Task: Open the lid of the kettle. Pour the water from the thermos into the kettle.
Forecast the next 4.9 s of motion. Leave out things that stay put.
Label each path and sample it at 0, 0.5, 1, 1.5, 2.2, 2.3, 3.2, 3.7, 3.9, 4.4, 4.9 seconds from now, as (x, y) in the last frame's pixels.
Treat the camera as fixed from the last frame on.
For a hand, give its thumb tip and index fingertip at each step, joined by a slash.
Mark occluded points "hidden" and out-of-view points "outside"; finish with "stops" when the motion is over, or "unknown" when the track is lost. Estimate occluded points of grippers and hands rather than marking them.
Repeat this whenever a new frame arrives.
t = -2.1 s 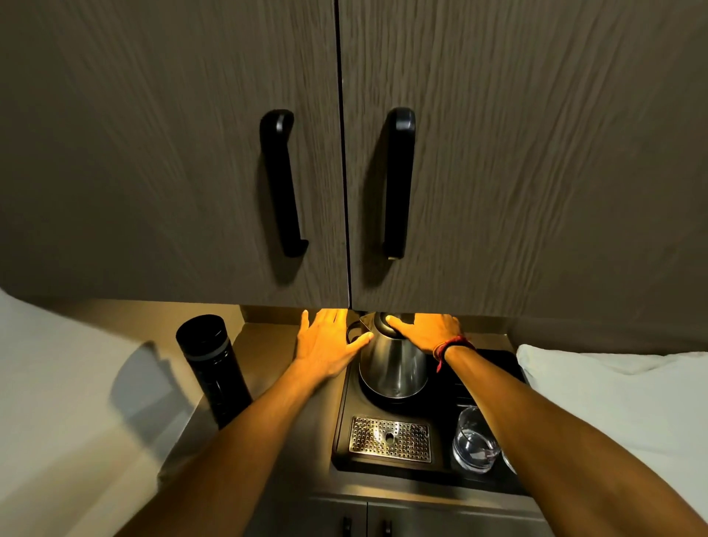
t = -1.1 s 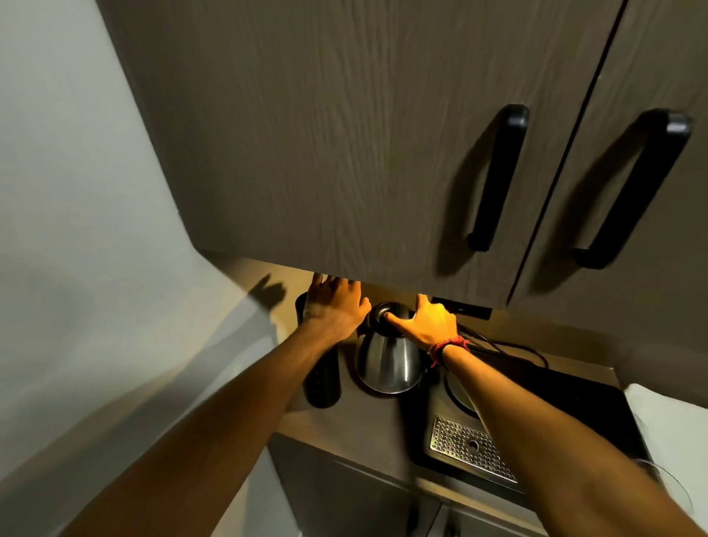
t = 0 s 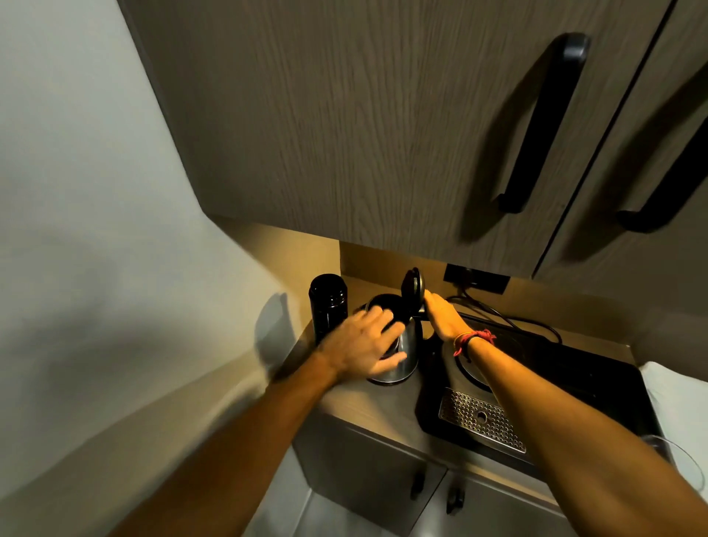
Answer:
black thermos bottle: (330, 313) (330, 313) (330, 313) (333, 330) (323, 324) (321, 324) (315, 321) (315, 320) (316, 319) (342, 314) (331, 327)
left hand: (402, 358)/(396, 330) (394, 420)/(385, 381) (345, 307)/(304, 285) (357, 324)/(332, 297) (367, 332)/(340, 299) (367, 331)/(339, 299) (360, 329)/(340, 294) (363, 327)/(344, 292) (362, 326)/(346, 291) (375, 321)/(349, 291) (351, 319)/(323, 295)
right hand: (422, 305)/(417, 302) (422, 306)/(419, 295) (419, 307)/(420, 297) (419, 306)/(422, 294) (416, 301)/(422, 296) (415, 302)/(422, 295) (415, 301)/(422, 298) (413, 310)/(420, 288) (414, 313)/(418, 286) (414, 314)/(418, 285) (386, 294)/(408, 317)

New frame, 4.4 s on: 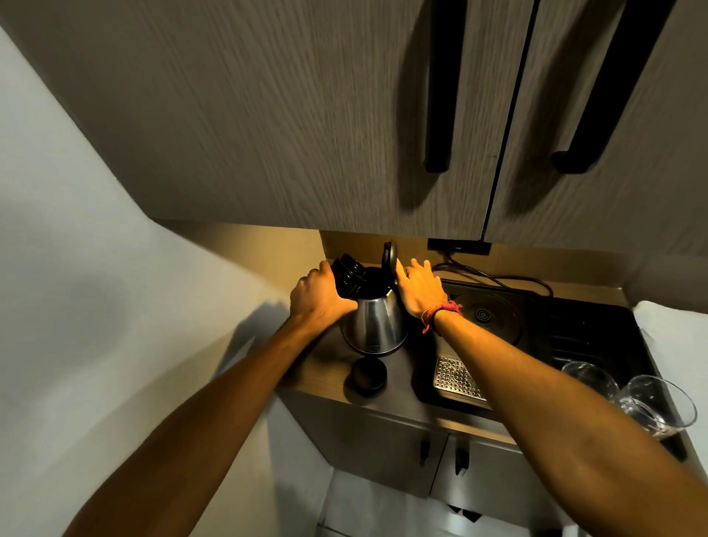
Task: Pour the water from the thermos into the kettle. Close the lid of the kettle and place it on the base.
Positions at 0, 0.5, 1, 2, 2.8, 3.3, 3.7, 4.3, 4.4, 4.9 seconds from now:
stainless steel electric kettle: (375, 316) (373, 312) (366, 320) (365, 322) (365, 322) (365, 322) (376, 313) (461, 292) (475, 296) (496, 305)
black thermos bottle: (321, 299) (313, 314) (302, 314) (301, 307) stops
round black thermos cap: (368, 375) (368, 375) (368, 375) (319, 297) (279, 267) (286, 270) stops
left hand: (356, 301)/(327, 275) (332, 302)/(301, 282) (325, 305)/(288, 282) (315, 369)/(285, 338) (328, 362)/(310, 334) (383, 312)/(358, 263) (394, 313)/(364, 265) (490, 288)/(450, 249) (507, 293)/(468, 250) (529, 302)/(493, 246)
right hand: (395, 287)/(397, 258) (362, 272)/(391, 291) (346, 292)/(346, 268) (302, 308)/(306, 271) (265, 299)/(253, 256) (393, 304)/(391, 267) (415, 281)/(411, 270) (517, 273)/(511, 262) (531, 277)/(526, 261) (547, 289)/(547, 264)

